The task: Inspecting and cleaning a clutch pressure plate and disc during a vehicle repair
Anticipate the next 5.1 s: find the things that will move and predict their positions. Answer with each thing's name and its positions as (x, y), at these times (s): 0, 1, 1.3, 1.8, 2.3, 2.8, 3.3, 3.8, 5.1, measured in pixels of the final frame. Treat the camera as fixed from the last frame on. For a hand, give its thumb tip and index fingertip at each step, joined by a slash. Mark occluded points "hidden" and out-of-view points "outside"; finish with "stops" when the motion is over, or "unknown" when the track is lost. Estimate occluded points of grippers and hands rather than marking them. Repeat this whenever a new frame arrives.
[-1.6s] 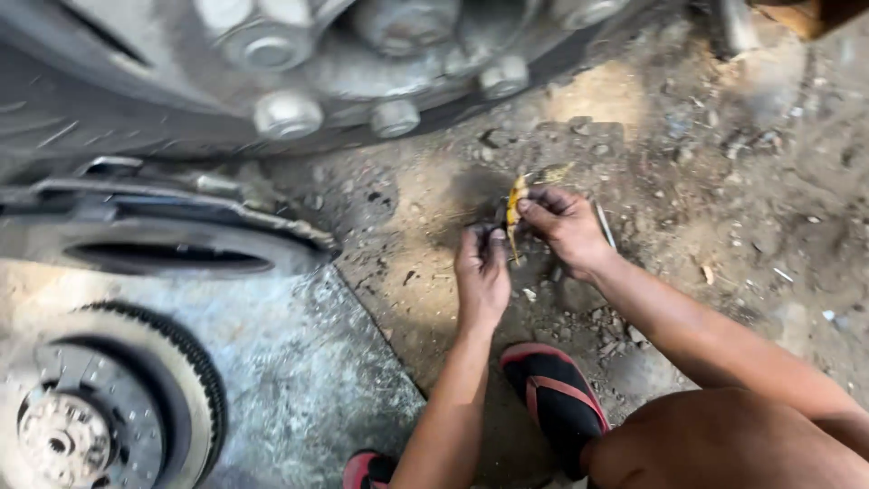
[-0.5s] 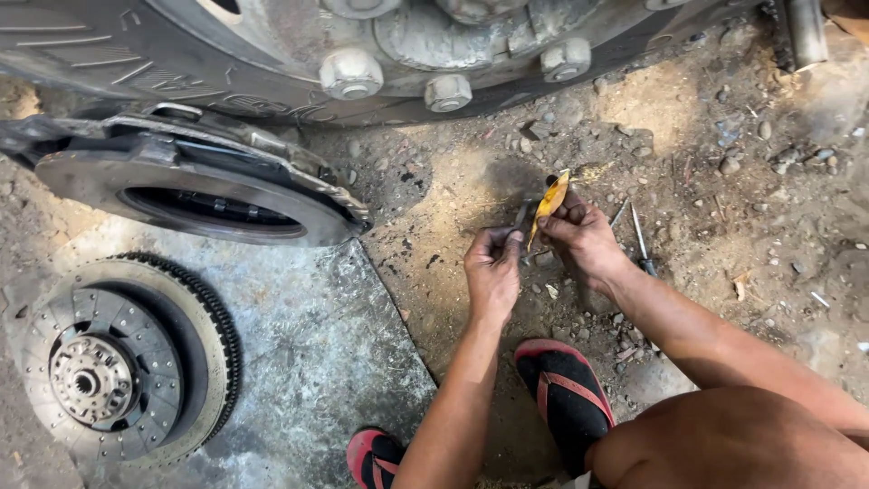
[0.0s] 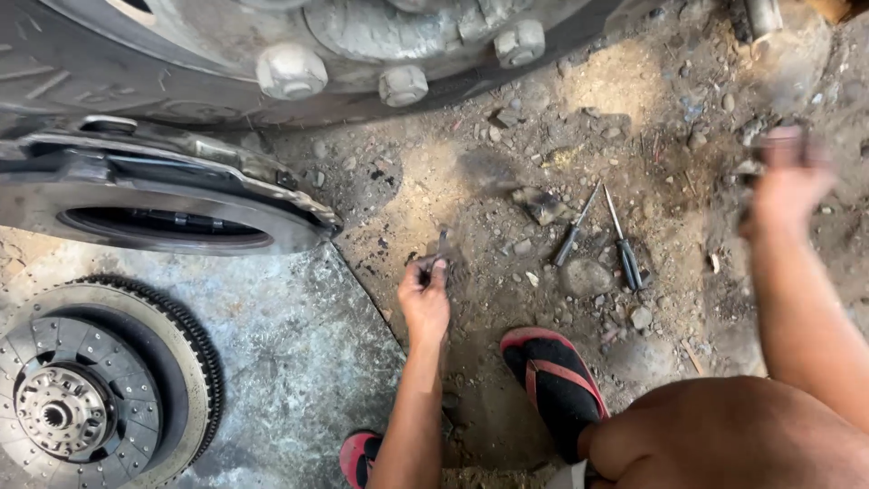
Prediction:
thin metal scraper blade: (440, 246) (460, 240) (455, 224) (486, 221) (490, 222) (465, 236) (481, 243) (476, 237) (462, 239)
dark greasy rag: (540, 205) (540, 205) (540, 205) (540, 205) (540, 205) (540, 205) (540, 205) (569, 171) (590, 142)
small yellowish crumpled scrap: (558, 159) (558, 159) (558, 159) (558, 159) (558, 159) (558, 159) (558, 159) hidden (489, 214)
left hand: (440, 266)/(440, 263) (457, 254)/(460, 253) (456, 226)/(452, 227) (471, 244)/(474, 236) (484, 229)/(487, 219) (466, 243)/(459, 240) (474, 249)/(473, 251) (470, 253)/(476, 251) (457, 250)/(464, 252)
right hand: (775, 148)/(776, 138) (660, 236)/(679, 207) (648, 239)/(649, 214) (644, 218)/(650, 203) (636, 214)/(645, 206) (632, 211)/(638, 201) (586, 217)/(592, 193) (583, 197)/(590, 190) (525, 214)/(524, 222)

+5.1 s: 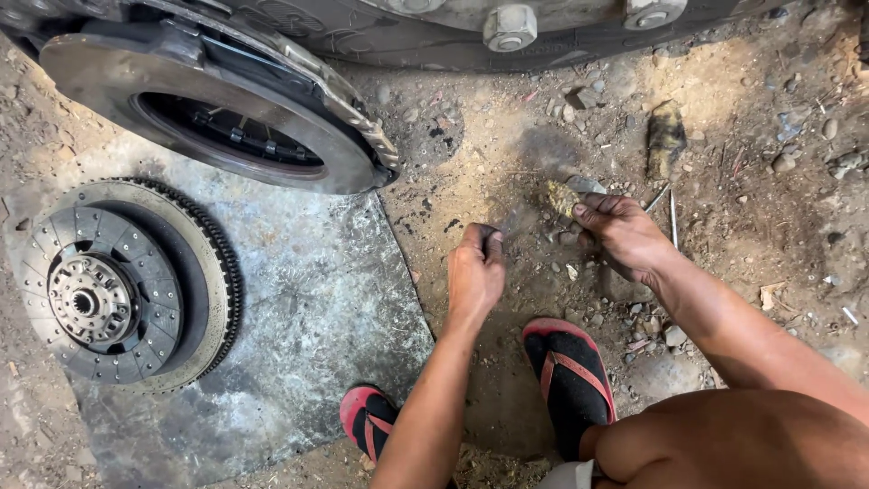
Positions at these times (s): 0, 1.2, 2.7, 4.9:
thin metal scraper blade: (506, 224) (519, 223) (537, 233) (256, 198)
small yellowish crumpled scrap: (561, 198) (576, 198) (602, 185) hidden
left hand: (499, 235)/(505, 237) (512, 236)/(516, 238) (517, 259)/(514, 248) (250, 209)/(279, 207)
right hand: (577, 209)/(573, 218) (591, 204)/(579, 213) (621, 189)/(620, 190) unknown

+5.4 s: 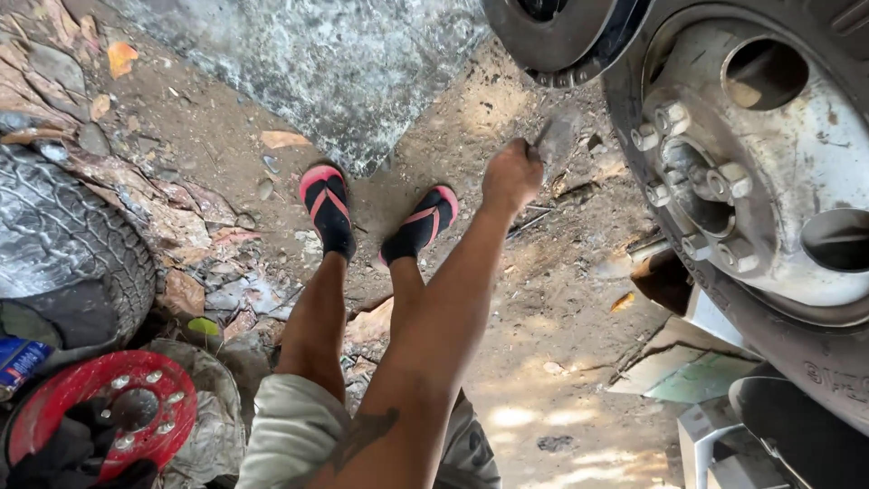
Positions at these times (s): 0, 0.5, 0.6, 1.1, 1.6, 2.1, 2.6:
thin metal scraper blade: (542, 136) (536, 121) (530, 112) (508, 100) (522, 96) (518, 100) (530, 98)
left hand: (534, 152)/(531, 162) (539, 134)/(537, 144) (535, 132)/(535, 141) (507, 108)/(516, 121) (520, 106)/(527, 128) (517, 117)/(523, 125) (540, 106)/(546, 113)

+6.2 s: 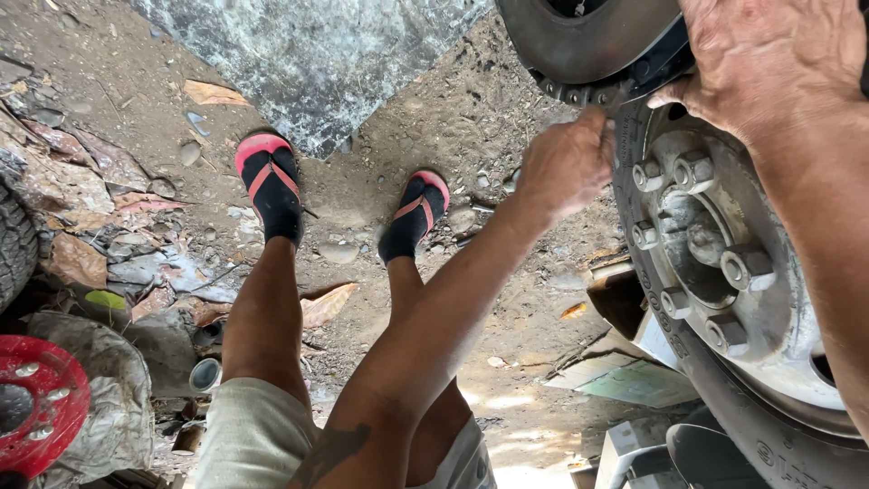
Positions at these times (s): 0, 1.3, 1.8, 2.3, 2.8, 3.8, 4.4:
thin metal scraper blade: (611, 109) (612, 118) (601, 111) (580, 113) (572, 88) (596, 84) (611, 86)
left hand: (607, 141)/(593, 133) (605, 144)/(604, 130) (596, 139)/(588, 128) (576, 144)/(568, 142) (568, 115)/(557, 108) (589, 97)/(596, 91) (595, 109)/(600, 94)

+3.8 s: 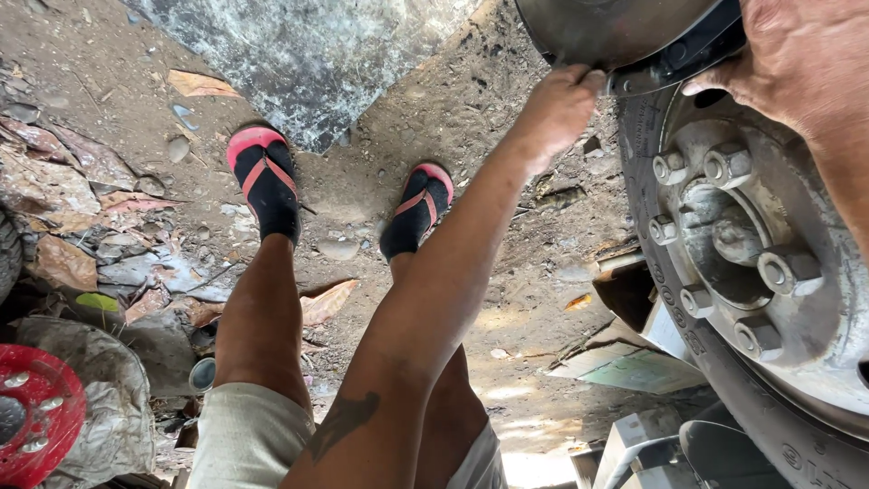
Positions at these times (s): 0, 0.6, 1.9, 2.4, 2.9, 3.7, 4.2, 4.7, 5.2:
thin metal scraper blade: (602, 73) (617, 76) (583, 88) (592, 69) (592, 85) (605, 102) (603, 101) (622, 140) (600, 105)
left hand: (595, 88)/(602, 81) (600, 100)/(605, 85) (575, 113)/(570, 122) (572, 92)/(578, 108) (575, 105)/(568, 123) (591, 112)/(576, 126) (592, 115)/(583, 123) (605, 134)/(592, 153) (583, 120)/(577, 130)
right hand: (693, 88)/(718, 7) (694, 81)/(714, 12) (780, 98)/outside unknown

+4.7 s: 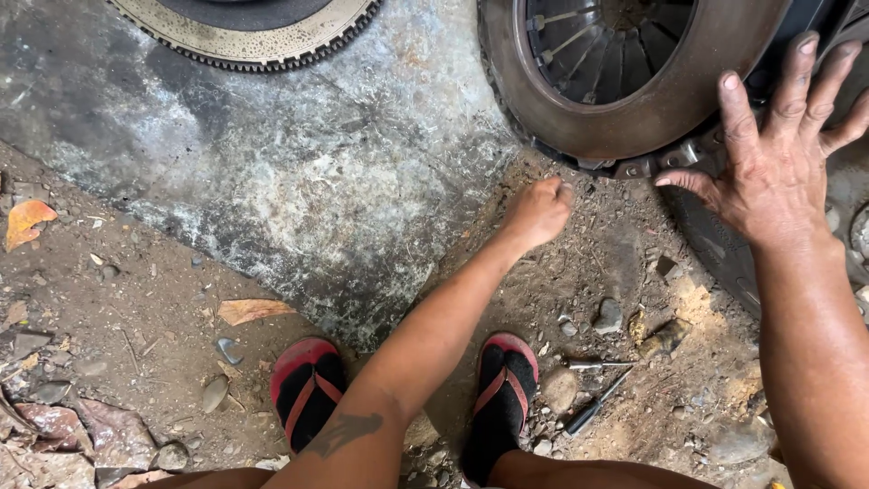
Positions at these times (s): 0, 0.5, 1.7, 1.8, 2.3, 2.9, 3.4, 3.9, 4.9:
thin metal scraper blade: (576, 185) (546, 171) (543, 164) (544, 162) (570, 178) (525, 150) (523, 153) (523, 146) (523, 161)
left hand: (560, 184)/(560, 206) (540, 184)/(540, 197) (540, 179)/(536, 184) (537, 186)/(537, 180) (557, 192)/(558, 208) (512, 178)/(518, 166) (509, 172)/(512, 165) (509, 173)/(511, 152) (516, 185)/(518, 176)
right hand: (655, 174)/(721, 70) (652, 172)/(715, 69) (652, 168)/(717, 64) (653, 169)/(719, 63) (657, 172)/(716, 65) (655, 168)/(723, 62) (649, 171)/(719, 69) (647, 174)/(717, 74) (605, 186)/(610, 111)

